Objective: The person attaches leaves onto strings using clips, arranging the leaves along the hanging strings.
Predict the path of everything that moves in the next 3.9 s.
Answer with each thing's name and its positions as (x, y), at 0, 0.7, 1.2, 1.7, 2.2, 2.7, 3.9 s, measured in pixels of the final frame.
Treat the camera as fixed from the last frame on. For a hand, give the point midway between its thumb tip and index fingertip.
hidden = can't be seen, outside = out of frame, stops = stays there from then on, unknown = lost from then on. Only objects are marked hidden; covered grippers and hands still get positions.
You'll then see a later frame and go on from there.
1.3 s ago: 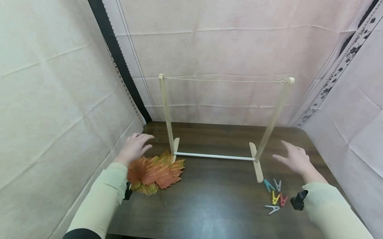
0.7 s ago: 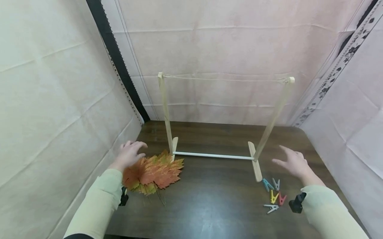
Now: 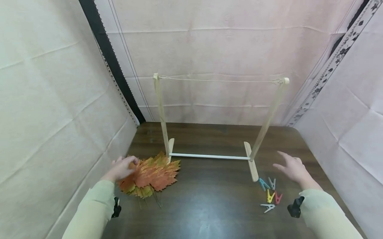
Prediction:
orange maple leaf: (137, 175) (137, 175) (137, 175) (135, 169) (134, 169) (135, 166) (149, 160)
left hand: (136, 168) (133, 182) (137, 189) (138, 188) (142, 188) (143, 179) (148, 149)
right hand: (274, 158) (271, 159) (269, 159) (272, 160) (271, 160) (272, 160) (265, 180)

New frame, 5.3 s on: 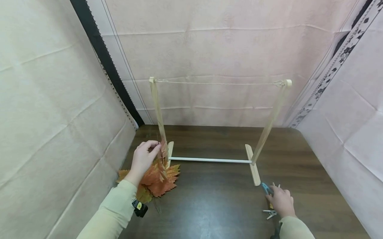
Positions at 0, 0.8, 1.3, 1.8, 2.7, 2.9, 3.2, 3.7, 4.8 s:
orange maple leaf: (159, 163) (170, 160) (181, 152) (183, 146) (181, 141) (182, 139) (181, 134) (180, 136) (183, 131)
blue clothespin: (266, 189) (276, 177) (276, 160) (278, 147) (264, 129) (259, 126) (253, 120) (240, 111) (216, 87)
left hand: (158, 145) (165, 137) (173, 132) (175, 125) (174, 115) (174, 113) (173, 110) (176, 107) (181, 101)
right hand: (266, 192) (275, 175) (278, 157) (284, 142) (270, 122) (265, 119) (257, 113) (244, 103) (218, 77)

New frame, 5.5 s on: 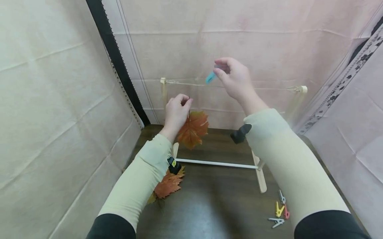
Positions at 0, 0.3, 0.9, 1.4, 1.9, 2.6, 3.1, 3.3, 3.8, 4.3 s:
orange maple leaf: (193, 129) (192, 129) (191, 128) (190, 128) (190, 128) (182, 124) stops
blue clothespin: (211, 77) (201, 76) (193, 80) (190, 84) stops
left hand: (190, 99) (190, 99) (190, 99) (189, 99) (190, 99) (179, 104) (174, 115) (176, 118) (178, 127) (177, 140)
right hand: (214, 65) (203, 63) (190, 68) (187, 72) (191, 70) (208, 88) (221, 109) (224, 115) (230, 130) (234, 140)

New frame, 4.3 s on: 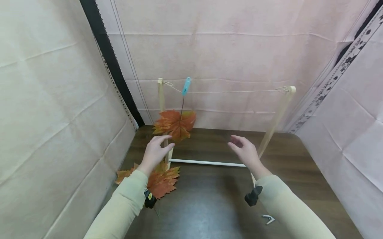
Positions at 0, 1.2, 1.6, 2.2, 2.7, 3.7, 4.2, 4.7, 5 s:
left hand: (172, 140) (157, 159) (150, 165) (147, 177) (148, 187) (149, 187) (150, 183) (153, 178) (152, 173)
right hand: (228, 140) (244, 154) (247, 158) (250, 164) (252, 164) (258, 166) (264, 173) (274, 183) (276, 186)

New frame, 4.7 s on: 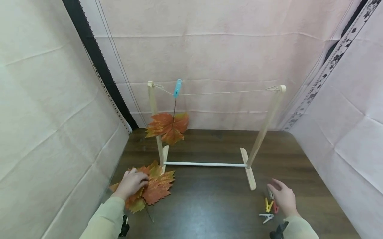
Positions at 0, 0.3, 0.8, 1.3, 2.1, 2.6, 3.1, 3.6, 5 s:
orange maple leaf with yellow edge: (138, 179) (138, 184) (138, 186) (141, 183) (142, 177) (148, 163) (158, 158) (173, 155) (193, 140)
gray clothespin: (271, 195) (271, 195) (271, 195) (270, 191) (270, 183) (278, 158) (281, 143) (280, 130) (259, 111)
left hand: (147, 182) (146, 177) (148, 173) (148, 164) (144, 155) (143, 145) (152, 140) (167, 135) (190, 117)
right hand: (269, 182) (271, 184) (276, 188) (271, 189) (268, 180) (277, 154) (284, 135) (280, 123) (262, 103)

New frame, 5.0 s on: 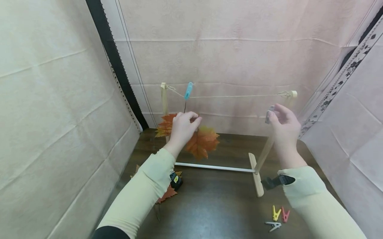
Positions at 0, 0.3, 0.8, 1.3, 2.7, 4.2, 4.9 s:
orange maple leaf with yellow edge: (202, 141) (204, 139) (206, 137) (206, 134) (204, 133) (201, 130) (201, 130)
gray clothespin: (269, 115) (261, 110) (245, 102) (224, 91) (207, 93) stops
left hand: (199, 119) (202, 116) (202, 113) (205, 110) (205, 109) (192, 128) (186, 141)
right hand: (273, 108) (263, 103) (246, 92) (225, 81) (207, 82) (220, 116) (228, 138)

